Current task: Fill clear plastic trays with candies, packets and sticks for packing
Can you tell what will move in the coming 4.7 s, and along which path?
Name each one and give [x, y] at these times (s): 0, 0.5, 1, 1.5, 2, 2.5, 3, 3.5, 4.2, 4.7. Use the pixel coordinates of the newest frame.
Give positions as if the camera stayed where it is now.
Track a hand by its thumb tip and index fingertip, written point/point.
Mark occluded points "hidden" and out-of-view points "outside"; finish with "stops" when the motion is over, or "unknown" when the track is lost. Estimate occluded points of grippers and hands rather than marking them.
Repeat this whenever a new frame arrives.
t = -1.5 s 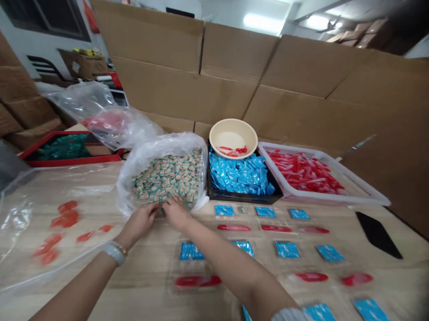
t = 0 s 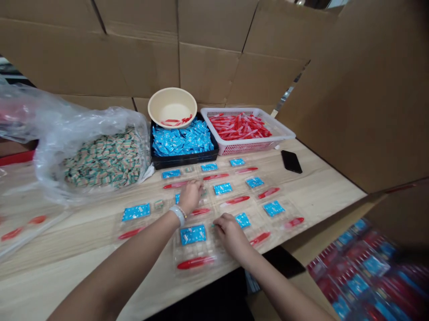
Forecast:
small green and beige wrapped candy: [217, 226] [214, 224] [212, 227] [210, 225] [208, 226] [215, 224] [219, 222] [222, 218] [224, 221] [216, 224]
left hand: [201, 190]/[205, 188] [203, 199]/[208, 198] [207, 239]/[212, 236] [206, 240]/[213, 231] [205, 239]/[209, 230] [205, 238]/[211, 228] [209, 226]/[209, 229] [209, 225]/[210, 228] [207, 217]/[207, 219] unknown
right hand: [218, 226]/[212, 228] [220, 223]/[216, 224] [219, 233]/[213, 231] [218, 226]/[215, 227] [214, 228]/[212, 228] [222, 220]/[227, 221] [223, 221]/[226, 223] [225, 219]/[227, 220] [225, 221]/[226, 221] [218, 224]/[219, 224]

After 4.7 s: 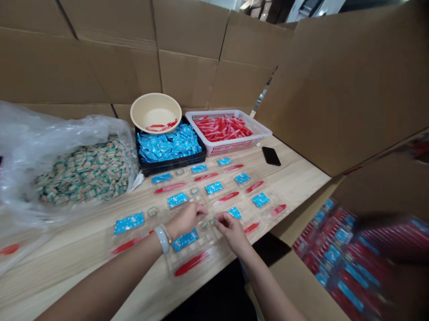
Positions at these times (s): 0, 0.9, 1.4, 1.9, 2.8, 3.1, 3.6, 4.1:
small green and beige wrapped candy: [212, 221] [202, 230] [203, 229] [203, 228] [200, 221] [193, 226] hidden hidden
right hand: [214, 221]/[215, 221] [207, 229]/[205, 235] [213, 225]/[209, 227] [207, 226]/[205, 227] [204, 214]/[200, 213] [187, 185]/[184, 187] [95, 186]/[85, 186] [70, 191]/[64, 190]

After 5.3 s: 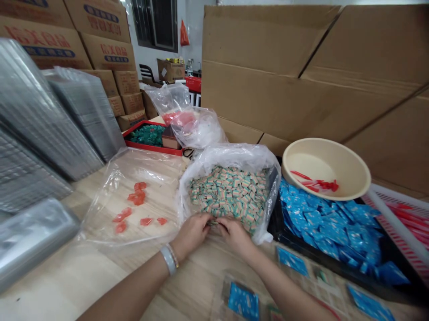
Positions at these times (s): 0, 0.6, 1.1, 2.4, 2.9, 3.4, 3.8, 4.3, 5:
right hand: [219, 226]/[212, 226] [218, 219]/[212, 221] [218, 226]/[214, 223] [216, 226]/[212, 222] [214, 201]/[209, 199] [218, 188]/[214, 189] [209, 190]/[211, 193] [209, 191]/[211, 194] [209, 195]/[209, 192]

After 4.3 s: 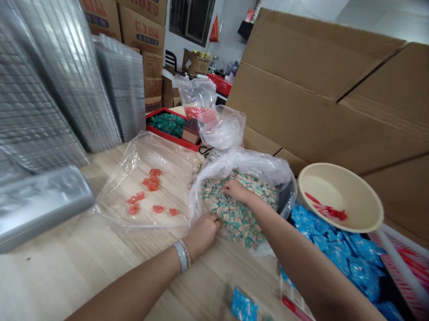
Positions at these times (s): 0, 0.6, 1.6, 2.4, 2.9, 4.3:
right hand: [222, 192]/[224, 196] [222, 196]/[222, 193] [226, 236]/[221, 227] [224, 230]/[221, 224] stops

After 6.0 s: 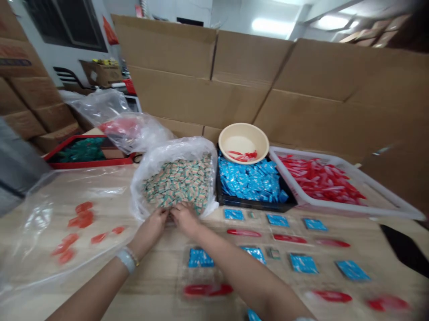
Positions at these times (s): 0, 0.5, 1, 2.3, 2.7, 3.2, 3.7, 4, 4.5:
small green and beige wrapped candy: [172, 212] [251, 246] [393, 307] outside stops
small green and beige wrapped candy: [167, 212] hidden hidden outside [337, 252] [335, 252] [335, 254] [333, 254] [330, 254]
right hand: [171, 215]/[169, 216] [186, 212]/[185, 210] [400, 311]/[402, 315] outside outside outside [347, 265]/[339, 256] [336, 257]/[332, 255] [342, 257]/[333, 252]

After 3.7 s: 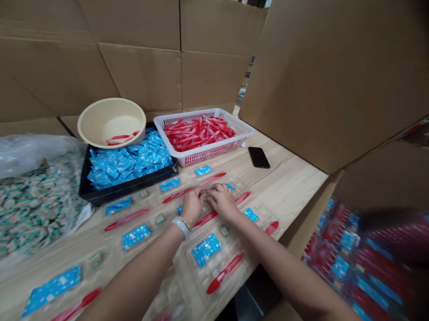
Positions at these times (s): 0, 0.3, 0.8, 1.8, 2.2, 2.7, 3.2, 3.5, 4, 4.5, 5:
left hand: [204, 194]/[206, 190] [201, 197]/[204, 189] [201, 202]/[206, 201] [199, 207]/[204, 203] [44, 239]/[57, 226] outside unknown
right hand: [208, 198]/[206, 193] [206, 195]/[206, 194] [207, 193]/[204, 192] [208, 199]/[206, 202] [139, 202]/[147, 207] outside outside outside outside outside outside

